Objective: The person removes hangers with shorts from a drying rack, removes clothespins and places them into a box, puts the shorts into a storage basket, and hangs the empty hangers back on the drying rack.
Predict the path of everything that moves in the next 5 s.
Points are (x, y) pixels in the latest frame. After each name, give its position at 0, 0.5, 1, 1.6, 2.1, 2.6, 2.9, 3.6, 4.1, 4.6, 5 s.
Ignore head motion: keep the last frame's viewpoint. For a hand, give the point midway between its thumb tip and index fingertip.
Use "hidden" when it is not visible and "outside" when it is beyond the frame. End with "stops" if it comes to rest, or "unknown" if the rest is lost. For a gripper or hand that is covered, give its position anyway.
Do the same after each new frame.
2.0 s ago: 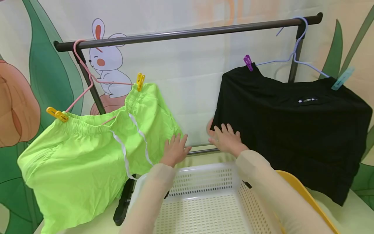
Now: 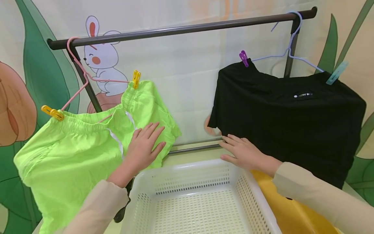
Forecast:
neon green shorts: (92, 153) (92, 153) (92, 153) (92, 153) (92, 153) (92, 153) (92, 153) (99, 150) stops
left hand: (163, 133) (146, 132) (120, 130) (88, 131) (70, 132) (59, 129) (54, 128) (55, 124) (58, 124) (62, 127) (62, 129)

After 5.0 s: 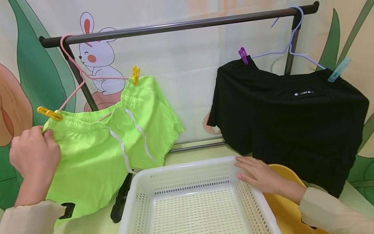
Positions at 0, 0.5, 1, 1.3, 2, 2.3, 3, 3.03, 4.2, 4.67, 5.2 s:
neon green shorts: (98, 150) (97, 149) (98, 147) (98, 145) (98, 143) (98, 142) (97, 141) (96, 141) (112, 148) (117, 149) (124, 151)
pink wire hanger: (83, 76) (82, 76) (84, 75) (83, 72) (81, 70) (80, 68) (78, 66) (78, 66) (90, 75) (92, 76) (99, 81)
yellow clothespin: (136, 75) (135, 76) (137, 76) (137, 73) (137, 70) (137, 69) (137, 67) (138, 67) (154, 77) (160, 78) (170, 85)
yellow clothespin: (50, 114) (47, 112) (48, 110) (47, 108) (44, 108) (42, 106) (39, 106) (39, 106) (44, 114) (44, 117) (51, 122)
left hand: (56, 129) (53, 128) (54, 126) (54, 124) (51, 123) (49, 122) (47, 121) (47, 121) (51, 127) (53, 130) (59, 132)

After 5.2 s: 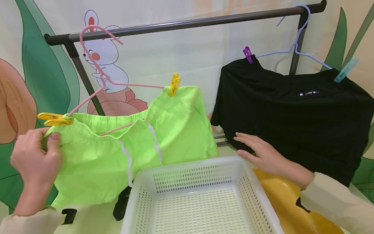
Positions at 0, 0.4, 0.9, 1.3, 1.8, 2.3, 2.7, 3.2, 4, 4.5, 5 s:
neon green shorts: (128, 150) (132, 151) (136, 152) (140, 149) (144, 144) (146, 142) (149, 142) (163, 147) (175, 169) (180, 182) (183, 189)
pink wire hanger: (103, 80) (108, 83) (112, 84) (111, 80) (106, 70) (103, 66) (99, 58) (117, 59) (147, 83) (166, 101) (175, 111)
yellow clothespin: (174, 84) (179, 89) (186, 91) (190, 86) (195, 77) (200, 73) (206, 65) (222, 70) (233, 99) (237, 119) (240, 130)
yellow clothespin: (56, 120) (59, 122) (63, 123) (60, 121) (53, 117) (48, 116) (42, 114) (56, 112) (85, 125) (108, 135) (122, 142)
left hand: (63, 130) (67, 131) (70, 133) (70, 132) (66, 129) (63, 128) (63, 128) (73, 128) (94, 139) (110, 146) (121, 151)
right hand: (227, 142) (226, 140) (227, 133) (228, 130) (231, 124) (234, 120) (236, 118) (236, 127) (239, 133) (240, 129) (238, 135)

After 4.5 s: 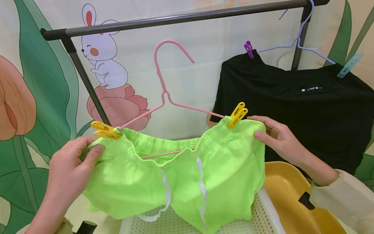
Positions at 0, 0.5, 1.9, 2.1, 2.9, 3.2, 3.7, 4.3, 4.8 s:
neon green shorts: (178, 179) (182, 186) (184, 198) (184, 200) (183, 206) stops
pink wire hanger: (165, 96) (174, 107) (180, 135) (181, 140) (179, 146) (178, 148) stops
yellow clothespin: (237, 115) (240, 126) (237, 153) (236, 157) (233, 163) (232, 165) stops
yellow clothespin: (106, 131) (120, 138) (135, 161) (136, 163) (136, 171) (135, 174) stops
left hand: (108, 142) (119, 147) (132, 167) (132, 170) (133, 178) (133, 181) stops
right hand: (240, 126) (238, 131) (234, 156) (234, 160) (231, 165) (230, 164) (225, 158) (223, 155) (222, 155)

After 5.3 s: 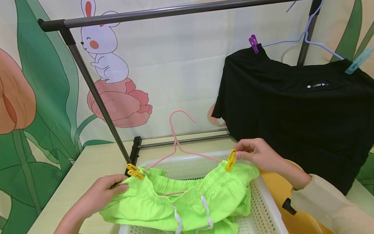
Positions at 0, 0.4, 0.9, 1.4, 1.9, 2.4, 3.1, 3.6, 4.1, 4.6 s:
yellow clothespin: (231, 160) (231, 162) (232, 162) (233, 158) (233, 156) (234, 154) (240, 148) (243, 149) (244, 146) (244, 145)
right hand: (224, 151) (225, 152) (226, 151) (227, 149) (228, 146) (229, 144) (235, 140) (238, 139) (239, 137) (239, 136)

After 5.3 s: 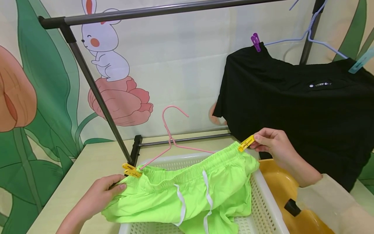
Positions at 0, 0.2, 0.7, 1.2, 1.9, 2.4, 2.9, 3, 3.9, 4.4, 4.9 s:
neon green shorts: (185, 194) (181, 201) stops
yellow clothespin: (247, 143) (252, 139) (262, 138) (263, 143) (264, 156) (264, 163) (266, 169) (266, 171) (270, 183) (272, 187) (272, 190)
right hand: (242, 135) (246, 132) (256, 131) (255, 136) (252, 144) (251, 150) (250, 155) (250, 156) (251, 168) (251, 172) (253, 174)

